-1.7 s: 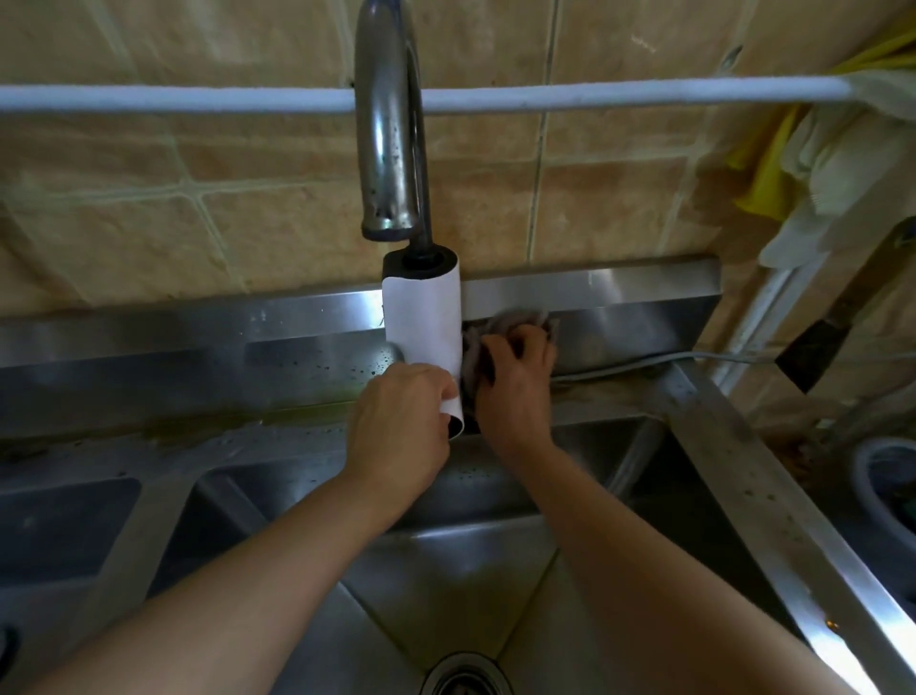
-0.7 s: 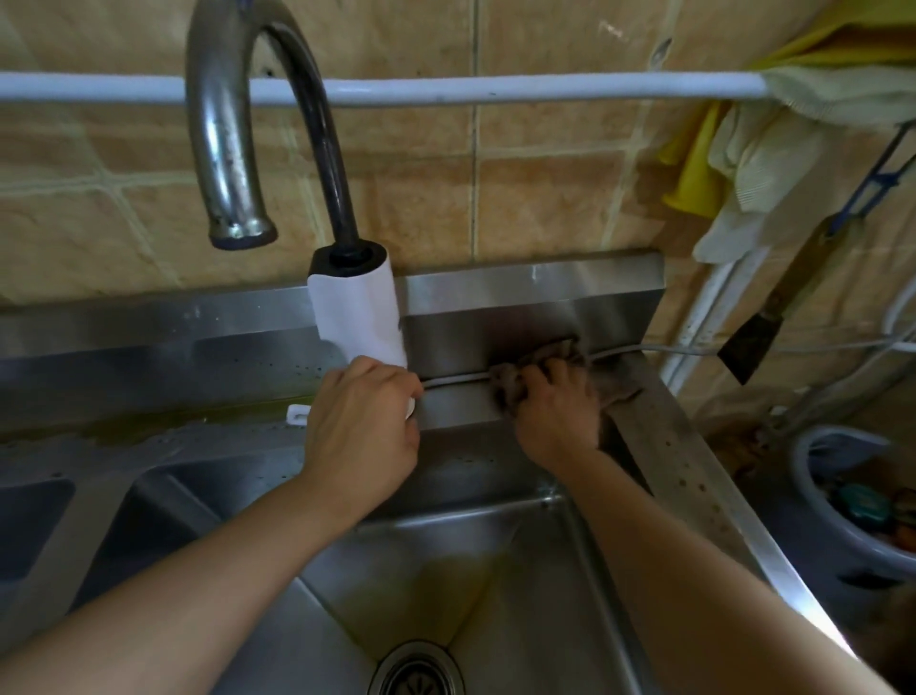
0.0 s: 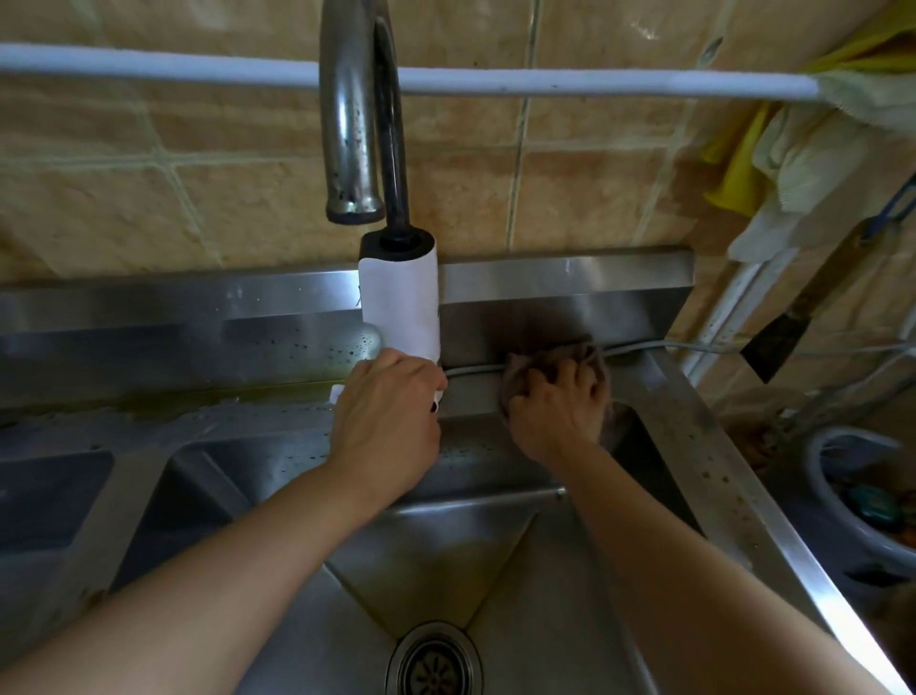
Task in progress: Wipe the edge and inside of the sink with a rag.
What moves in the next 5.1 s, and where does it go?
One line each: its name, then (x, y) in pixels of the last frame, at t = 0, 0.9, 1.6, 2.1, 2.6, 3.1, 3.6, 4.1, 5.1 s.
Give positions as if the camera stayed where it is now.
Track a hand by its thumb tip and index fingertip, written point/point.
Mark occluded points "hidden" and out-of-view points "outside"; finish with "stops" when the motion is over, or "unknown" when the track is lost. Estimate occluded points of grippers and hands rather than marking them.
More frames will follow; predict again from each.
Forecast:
gray-brown rag: (554, 371) (627, 364) (659, 369) (721, 477) (722, 469) (732, 503) outside outside outside
left hand: (433, 406)/(444, 373) (516, 438)/(534, 398) (558, 437)/(580, 378) (582, 444)/(585, 390) (657, 483)/(691, 435) (641, 486)/(681, 432) (729, 655)/(794, 594) outside/(821, 657) outside
right hand: (518, 391)/(529, 378) (593, 381)/(608, 364) (614, 410)/(628, 348) (676, 510)/(694, 437) (681, 510)/(707, 453) (690, 527)/(716, 459) outside outside outside

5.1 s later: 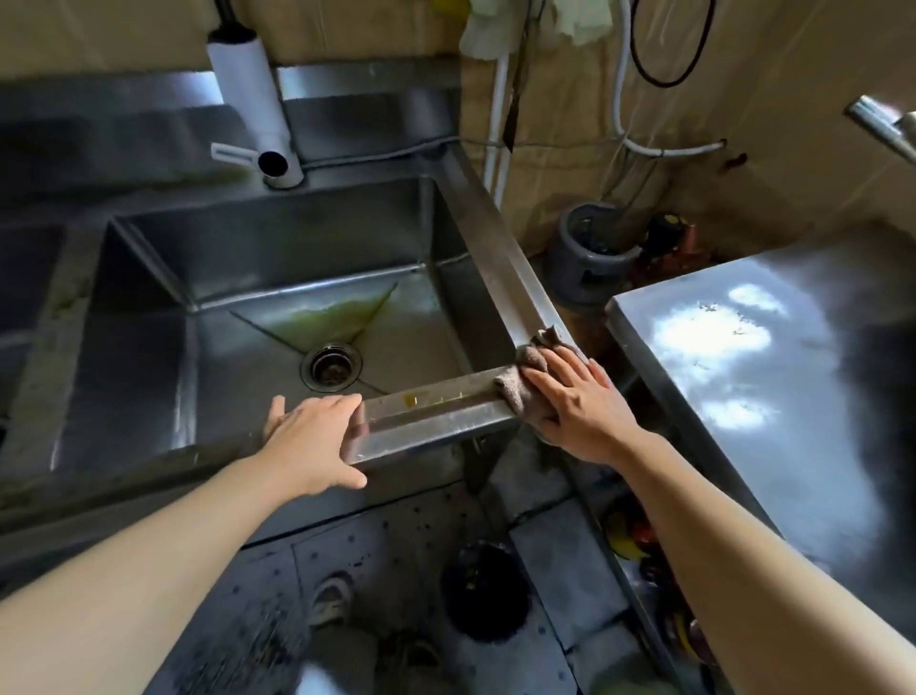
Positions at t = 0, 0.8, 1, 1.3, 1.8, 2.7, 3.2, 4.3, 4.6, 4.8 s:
gray-brown rag: (535, 377) (433, 405) (500, 385) (398, 417) (99, 492) outside outside (82, 252) (88, 259) (83, 260)
left hand: (371, 478)/(360, 414) (231, 509)/(214, 416) (214, 509)/(205, 463) (217, 510)/(206, 446) outside outside outside (63, 312)/(23, 282) (73, 314)/(29, 277) (71, 316)/(24, 266)
right hand: (528, 414)/(518, 359) (430, 454)/(419, 389) (498, 433)/(488, 362) (376, 452)/(364, 397) (73, 551)/(56, 481) outside outside (55, 256)/(64, 223) (65, 266)/(64, 238) (83, 265)/(65, 243)

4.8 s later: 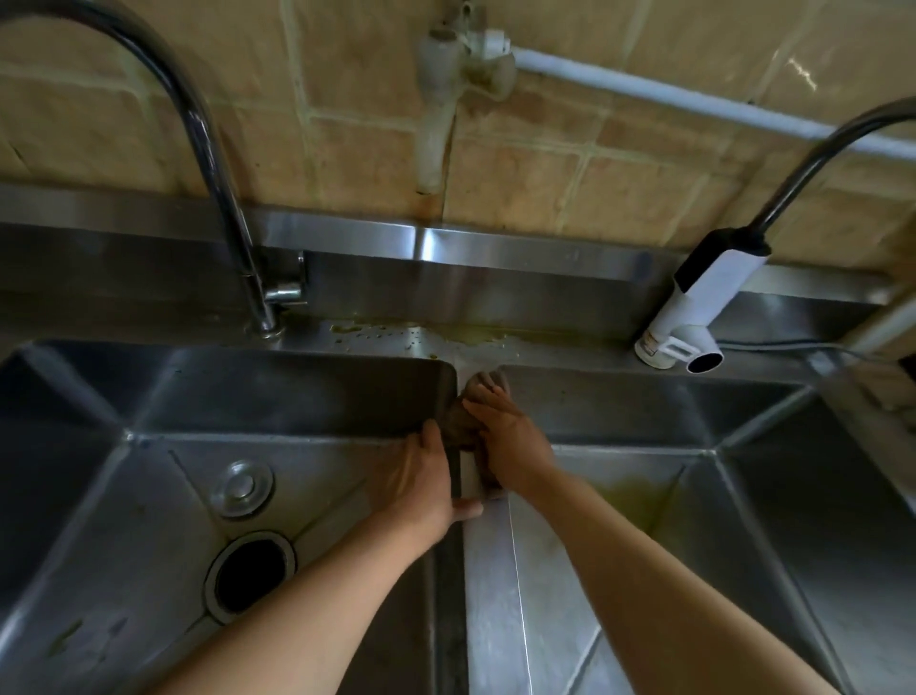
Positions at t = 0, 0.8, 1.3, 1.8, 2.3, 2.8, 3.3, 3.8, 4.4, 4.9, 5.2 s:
gray-brown rag: (478, 416) (489, 330) (607, 341) (614, 390) (594, 341) (576, 341) (409, 331) (320, 323) (303, 328) (477, 342) (564, 350)
left hand: (479, 496)/(432, 415) (478, 395)/(446, 332) (498, 387)/(478, 342) (498, 389)/(477, 347) (472, 386)/(453, 344) (381, 371)/(366, 323) (300, 379)/(297, 327) (257, 391)/(256, 341) (242, 385)/(243, 338) (382, 383)/(391, 333) (382, 375)/(392, 339)
right hand: (481, 424)/(461, 389) (471, 350)/(460, 326) (597, 367)/(594, 337) (625, 417)/(623, 384) (581, 352)/(585, 335) (584, 362)/(587, 332) (394, 352)/(393, 314) (323, 349)/(304, 321) (290, 360)/(278, 328) (483, 353)/(479, 327) (563, 361)/(566, 349)

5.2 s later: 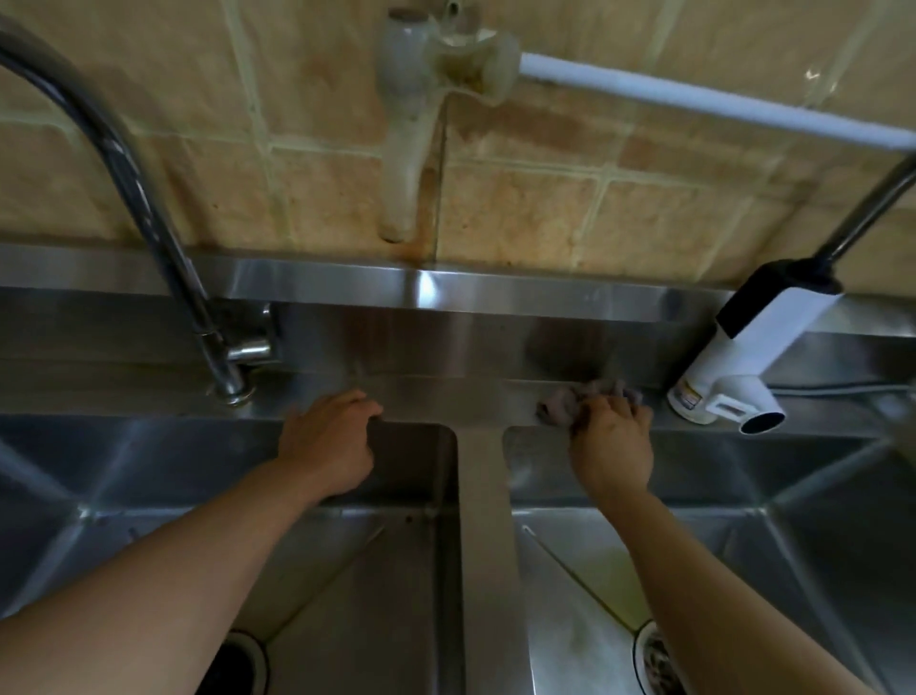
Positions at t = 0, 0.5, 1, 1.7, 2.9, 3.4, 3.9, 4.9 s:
gray-brown rag: (587, 404) (547, 358) (623, 325) (632, 365) (303, 301) (392, 373) (352, 377) (574, 461)
left hand: (369, 443)/(383, 397) (339, 433)/(361, 378) (330, 429)/(360, 400) (287, 441)/(320, 388) (237, 459)/(280, 391) (210, 464)/(244, 393) (246, 464)/(267, 404) (469, 479)/(460, 431)
right hand: (586, 418)/(589, 401) (548, 352)/(587, 343) (626, 316)/(657, 316) (621, 351)/(658, 349) (293, 301)/(308, 295) (374, 386)/(391, 366) (337, 412)/(344, 377) (579, 488)/(570, 461)

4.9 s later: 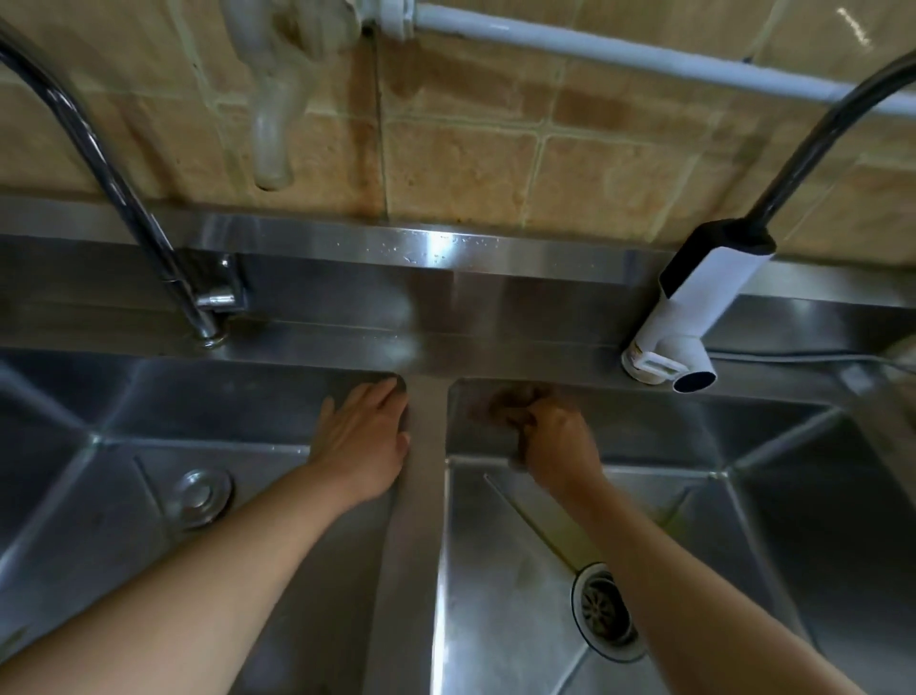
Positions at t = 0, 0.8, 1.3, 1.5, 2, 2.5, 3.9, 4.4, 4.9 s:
gray-brown rag: (518, 416) (684, 610) (581, 498) (547, 484) (585, 577) (614, 517) (701, 637) (658, 622) (674, 594)
left hand: (410, 425)/(409, 383) (514, 604)/(516, 519) (526, 566)/(534, 520) (520, 578)/(520, 533) (520, 587)/(526, 543) (544, 570)/(558, 524) (537, 641)/(550, 586) (592, 626)/(575, 595) (638, 562)/(680, 606)
right hand: (519, 440)/(516, 416) (694, 609)/(671, 586) (598, 488)/(574, 471) (559, 494)/(537, 469) (603, 581)/(579, 571) (619, 547)/(613, 504) (699, 630)/(711, 603) (642, 604)/(674, 614) (677, 585)/(689, 551)

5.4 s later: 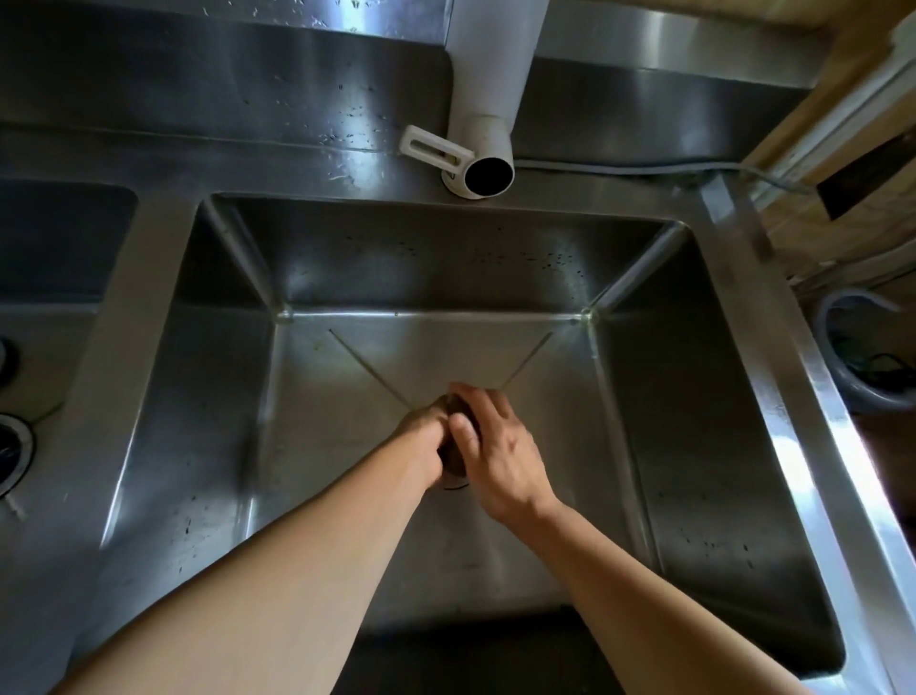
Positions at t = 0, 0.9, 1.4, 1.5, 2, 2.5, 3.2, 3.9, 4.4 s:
left hand: (468, 398)/(471, 415) (435, 435)/(440, 439) (432, 432)/(432, 434) (430, 431)/(435, 435) (460, 415)/(464, 442) (433, 420)/(448, 423) (435, 418)/(441, 420) (448, 397)/(448, 421) (455, 395)/(449, 421)
right hand: (452, 411)/(448, 386) (454, 421)/(440, 426) (455, 410)/(447, 421) (456, 408)/(456, 418) (459, 402)/(455, 397) (428, 437)/(439, 410) (459, 416)/(443, 419) (452, 422)/(439, 433) (450, 421)/(439, 434)

